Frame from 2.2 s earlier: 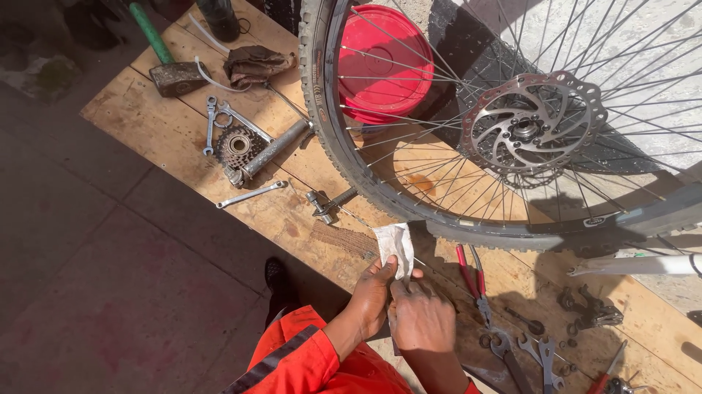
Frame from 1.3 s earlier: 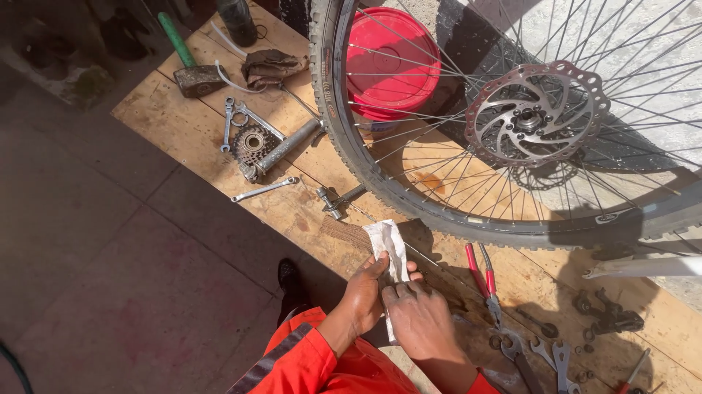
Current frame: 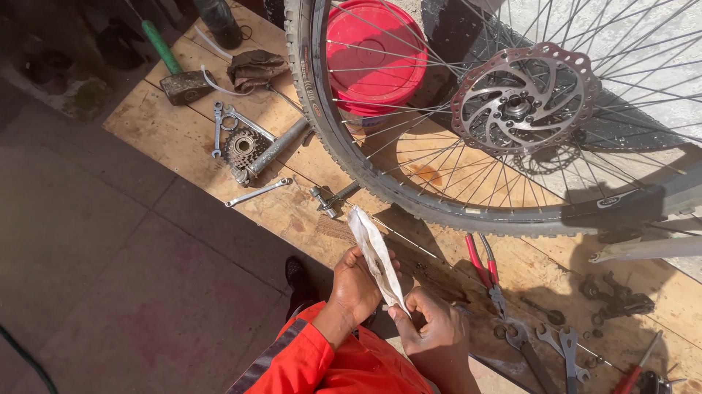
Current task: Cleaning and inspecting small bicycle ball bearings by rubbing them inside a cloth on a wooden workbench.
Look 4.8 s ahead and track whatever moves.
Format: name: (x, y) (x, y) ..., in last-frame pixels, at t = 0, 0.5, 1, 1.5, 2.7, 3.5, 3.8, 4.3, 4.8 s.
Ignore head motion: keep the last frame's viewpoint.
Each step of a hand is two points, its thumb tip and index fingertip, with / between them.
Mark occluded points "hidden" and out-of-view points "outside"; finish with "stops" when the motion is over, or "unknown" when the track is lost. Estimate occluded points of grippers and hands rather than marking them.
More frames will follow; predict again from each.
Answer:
stained white cloth: (376, 258) (347, 286) (366, 257) (366, 254) (366, 256) (452, 318) (462, 332) (518, 329) (460, 291)
left hand: (364, 249)/(382, 248) (354, 259)/(360, 255) (373, 233)/(377, 235) (370, 229)/(377, 230) (366, 230)/(376, 229) (452, 277)/(464, 287) (460, 299)/(458, 288) (523, 291)/(547, 319) (466, 263)/(479, 295)
right hand: (393, 308)/(413, 320) (421, 303)/(420, 287) (410, 271)/(407, 265) (424, 284)/(422, 277) (451, 292)/(447, 287) (486, 300)/(482, 297) (521, 304)/(515, 295) (555, 319)/(545, 315) (473, 297)/(469, 284)

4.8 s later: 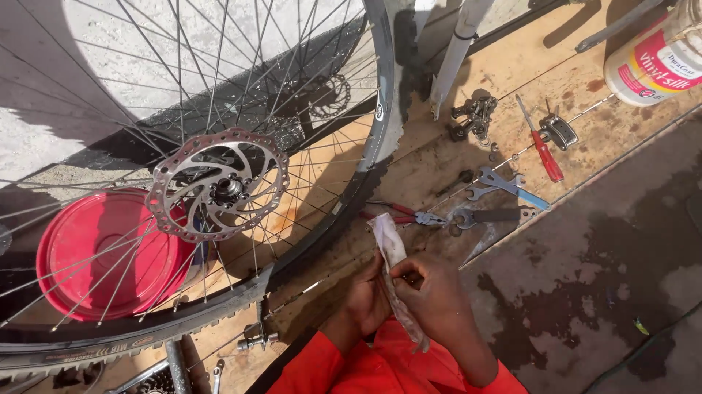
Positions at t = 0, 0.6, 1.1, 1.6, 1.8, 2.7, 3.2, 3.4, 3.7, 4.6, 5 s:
stained white cloth: (396, 280) (363, 260) (362, 286) (308, 309) (319, 305) (322, 305) (325, 302) (336, 300) (348, 299) (349, 291) (361, 291)
left hand: (379, 250)/(411, 255) (362, 264)/(380, 271) (350, 270)/(383, 273) (299, 285)/(311, 284) (309, 284)/(324, 288) (318, 280)/(332, 278) (314, 277)/(332, 270) (333, 286)/(340, 277) (337, 294)/(349, 271) (339, 275)/(344, 272) (356, 287)/(359, 287)
right hand: (402, 283)/(391, 277) (366, 290)/(367, 289) (378, 304)/(364, 287) (367, 290)/(371, 275) (370, 288)/(362, 275) (355, 282)/(354, 278) (368, 286)/(368, 275) (359, 284)/(364, 275) (344, 297)/(347, 285) (346, 335)/(361, 306) (392, 298)/(400, 299)

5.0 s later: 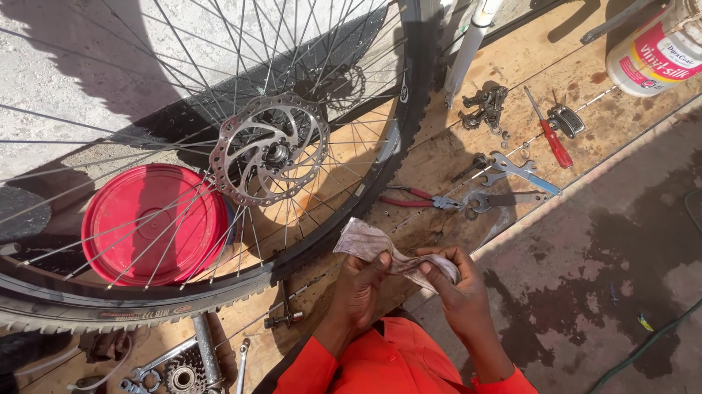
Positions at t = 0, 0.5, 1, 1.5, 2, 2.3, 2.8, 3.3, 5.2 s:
stained white cloth: (395, 258) (390, 262) (375, 267) (380, 279) (390, 273) (385, 259) (381, 242) (384, 232) (395, 219)
left hand: (391, 254)/(393, 255) (392, 263)/(382, 254) (384, 276)/(388, 273) (374, 277)/(389, 264) (343, 264)/(371, 248) (394, 264)/(395, 224) (387, 252)/(409, 243) (393, 243)/(396, 197) (383, 231)/(387, 194)
right hand: (425, 264)/(432, 265) (396, 269)/(395, 273) (389, 278)/(399, 287) (398, 287)/(400, 293) (433, 270)/(429, 273) (408, 265)/(402, 240) (414, 267)/(391, 210) (414, 285)/(379, 226) (407, 251)/(401, 211)

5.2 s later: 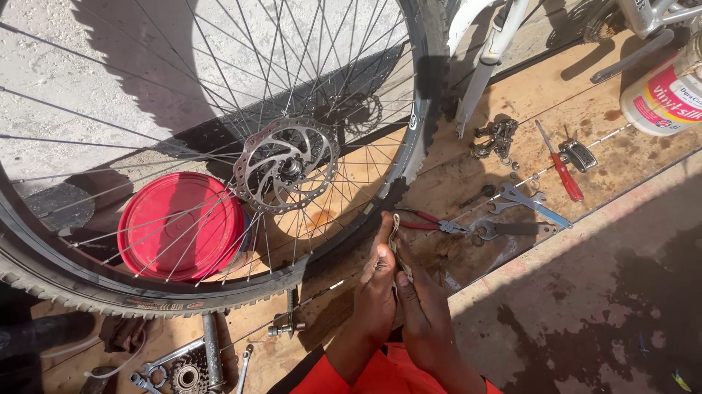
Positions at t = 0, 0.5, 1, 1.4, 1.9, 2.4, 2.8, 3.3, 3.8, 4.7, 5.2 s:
stained white cloth: (393, 243) (403, 239) (381, 240) (388, 248) (392, 255) (409, 248) (409, 255) (394, 260) (380, 249) (387, 245) (388, 251)
left hand: (381, 254)/(389, 220) (368, 276)/(362, 212) (355, 244)/(383, 205) (378, 242)/(391, 231) (390, 248)/(381, 258) (412, 252)/(401, 229) (387, 244)/(392, 244) (359, 221)/(360, 230) (357, 221)/(373, 249) (385, 220)/(355, 210) (367, 220)/(384, 187)
right hand: (400, 272)/(398, 235) (404, 263)/(404, 224) (399, 252)/(398, 230) (393, 259)/(410, 275) (392, 262)/(409, 287) (419, 259)/(416, 277) (419, 262)/(413, 255) (427, 237)/(421, 270) (395, 241)/(393, 259) (431, 225)/(387, 197) (447, 244)/(390, 218)

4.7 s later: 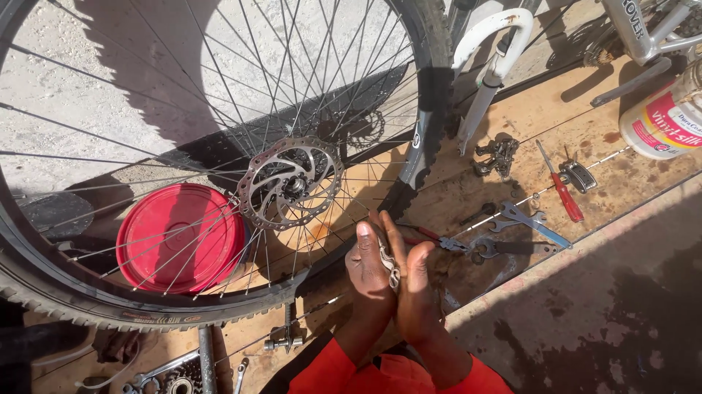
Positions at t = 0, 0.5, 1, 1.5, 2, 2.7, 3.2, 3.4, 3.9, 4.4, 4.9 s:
stained white cloth: (389, 266) (390, 272) (406, 264) (407, 273) (396, 271) (395, 257) (426, 271) (420, 287) (416, 304) (394, 276) (416, 308)
left hand: (388, 240)/(359, 230) (371, 242)/(388, 207) (394, 250)/(402, 212) (392, 257)/(425, 222) (349, 245)/(389, 221) (334, 236)/(373, 212) (368, 268)/(389, 226) (359, 288)/(383, 257) (379, 299)/(384, 293) (394, 310)/(381, 321) (381, 310)/(369, 322)
right hand: (434, 249)/(390, 216) (450, 267)/(393, 238) (438, 246)/(411, 209) (432, 225)/(422, 195) (444, 260)/(428, 239) (447, 277)/(409, 233) (436, 266)/(430, 256) (438, 281)/(429, 267) (436, 302)/(425, 266) (429, 303)/(419, 302) (428, 311)/(415, 316)

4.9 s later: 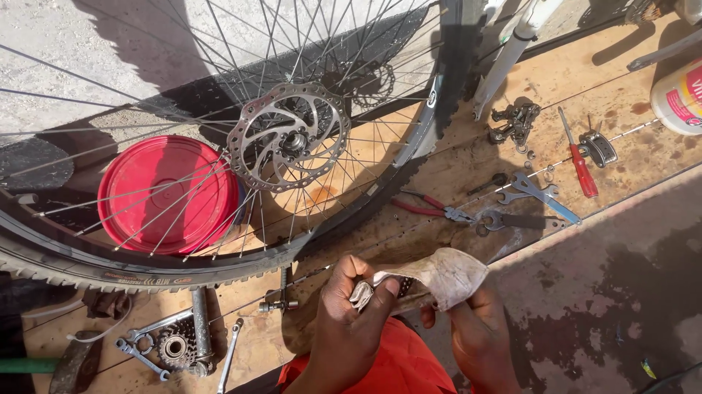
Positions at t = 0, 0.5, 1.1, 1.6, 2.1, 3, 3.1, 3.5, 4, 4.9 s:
stained white cloth: (428, 279) (423, 286) (422, 295) (428, 293) (411, 275) (412, 277) (411, 277) (407, 275) (415, 263) (435, 281)
small steel ball bearings: (404, 286) (407, 297) hidden hidden hidden hidden hidden hidden (386, 282) (403, 294)
left hand: (391, 280)/(377, 291) (396, 289)/(388, 278) (398, 294)/(388, 282) (402, 299)/(372, 289) (389, 273)/(370, 268) (386, 257)/(381, 258) (387, 255)/(384, 272) (383, 242)/(388, 286) (380, 243)/(405, 232) (402, 268)/(407, 279)
right hand: (441, 283)/(424, 287) (434, 287)/(424, 288) (414, 298)/(414, 288) (417, 294)/(411, 296) (418, 281)/(416, 282) (418, 279)/(408, 283) (414, 277)/(402, 288) (401, 279)/(400, 314) (439, 269)/(434, 286) (458, 278)/(455, 266)

